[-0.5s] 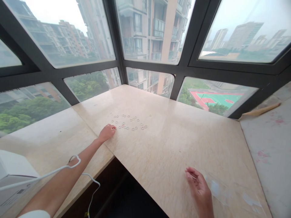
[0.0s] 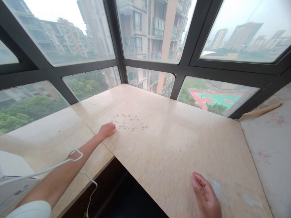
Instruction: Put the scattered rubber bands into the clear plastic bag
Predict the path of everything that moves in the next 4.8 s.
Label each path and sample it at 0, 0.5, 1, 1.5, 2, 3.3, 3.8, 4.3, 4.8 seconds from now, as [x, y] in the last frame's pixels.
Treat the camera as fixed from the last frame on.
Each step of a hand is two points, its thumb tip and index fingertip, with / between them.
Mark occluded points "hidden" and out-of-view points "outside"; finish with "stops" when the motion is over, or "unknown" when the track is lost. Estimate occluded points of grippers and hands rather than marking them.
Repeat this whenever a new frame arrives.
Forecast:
small rubber band: [114, 129] [112, 128] [135, 127] [210, 167] hidden hidden hidden hidden hidden
small rubber band: [120, 127] [120, 127] [120, 127] [120, 127] [120, 127] [120, 127] [121, 133] [125, 138] [143, 136]
left hand: [114, 129]/[114, 131] [112, 129]/[112, 129] [133, 128]/[135, 129] [200, 162]/[203, 166] [205, 166]/[210, 169] [162, 147]/[163, 152] [165, 147]/[164, 148] [163, 145]/[162, 148] [159, 144]/[160, 148]
right hand: [193, 185]/[194, 176] [192, 185]/[190, 179] [186, 185]/[182, 182] [189, 185]/[182, 180] [191, 185]/[183, 182] [118, 129]/[118, 127] [120, 133]/[121, 134] [126, 141]/[126, 141] [140, 139]/[143, 138]

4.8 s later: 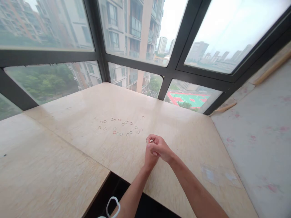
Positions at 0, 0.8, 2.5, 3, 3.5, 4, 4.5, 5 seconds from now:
small rubber band: [147, 142] [214, 167] hidden hidden hidden hidden hidden hidden
small rubber band: [105, 128] [105, 128] hidden [105, 132] [126, 130] [191, 154] [212, 167] hidden
left hand: [160, 147]/[161, 150] [162, 143]/[160, 147] [102, 132]/[104, 130] [104, 133]/[104, 135] [127, 132]/[127, 132] [195, 155]/[194, 153] [212, 167]/[215, 171] [195, 157]/[194, 156]
right hand: [147, 146]/[149, 145] [214, 166]/[213, 169] unknown

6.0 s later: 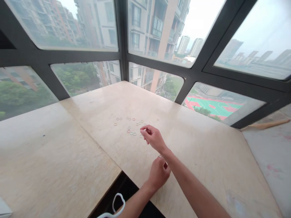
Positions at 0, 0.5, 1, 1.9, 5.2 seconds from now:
small rubber band: [121, 118] [121, 118] [122, 124] [199, 164] hidden
left hand: [168, 166]/[167, 169] [170, 160]/[170, 167] [172, 163]/[173, 170] [169, 159]/[170, 159] [119, 119]/[120, 120]
right hand: [142, 131]/[140, 131] [120, 121]/[121, 119] [121, 128]/[122, 126] [199, 163]/[200, 165] unknown

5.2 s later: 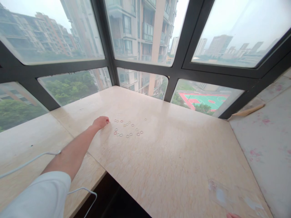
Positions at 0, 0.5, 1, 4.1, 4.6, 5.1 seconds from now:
small rubber band: [109, 122] [111, 121] [143, 122] hidden hidden hidden
reddish rubber band: [141, 132] [141, 132] [141, 132] [141, 132] [141, 132] [148, 134]
left hand: [107, 122]/[108, 123] [110, 122]/[111, 123] [144, 119]/[141, 121] [190, 170]/[193, 172] unknown

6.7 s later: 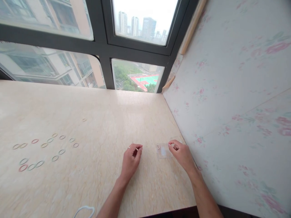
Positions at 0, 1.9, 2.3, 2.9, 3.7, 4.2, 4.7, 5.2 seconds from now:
dark rubber band: [76, 145] [75, 148] [75, 146] [56, 151] [141, 148] [167, 147] [165, 144] [165, 144]
left hand: [140, 148]/[142, 149] [72, 149]/[76, 151] [75, 148]/[76, 151] [57, 154]/[56, 156] [138, 145]/[137, 146] [167, 146]/[166, 147] [166, 144]/[165, 146] [164, 144]/[165, 146]

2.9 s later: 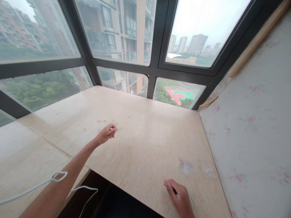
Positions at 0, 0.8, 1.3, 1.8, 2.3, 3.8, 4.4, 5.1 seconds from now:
dark rubber band: [115, 129] [169, 152] [195, 164] [194, 161] [194, 161] hidden hidden hidden
small rubber band: [116, 123] [116, 123] [116, 123] [116, 123] [116, 123] hidden [115, 125] [106, 129]
left hand: [117, 130]/[116, 131] [164, 147]/[163, 148] [191, 161]/[190, 162] [190, 160]/[189, 162] [188, 159]/[189, 162] [143, 149]/[143, 149] [142, 150]/[141, 151] unknown
right hand: [167, 182]/[165, 191] [168, 179]/[167, 190] [169, 178]/[169, 191] [170, 179]/[173, 192] [170, 179]/[174, 192] [111, 124]/[111, 122] [115, 126]/[115, 125] [107, 131]/[108, 131]

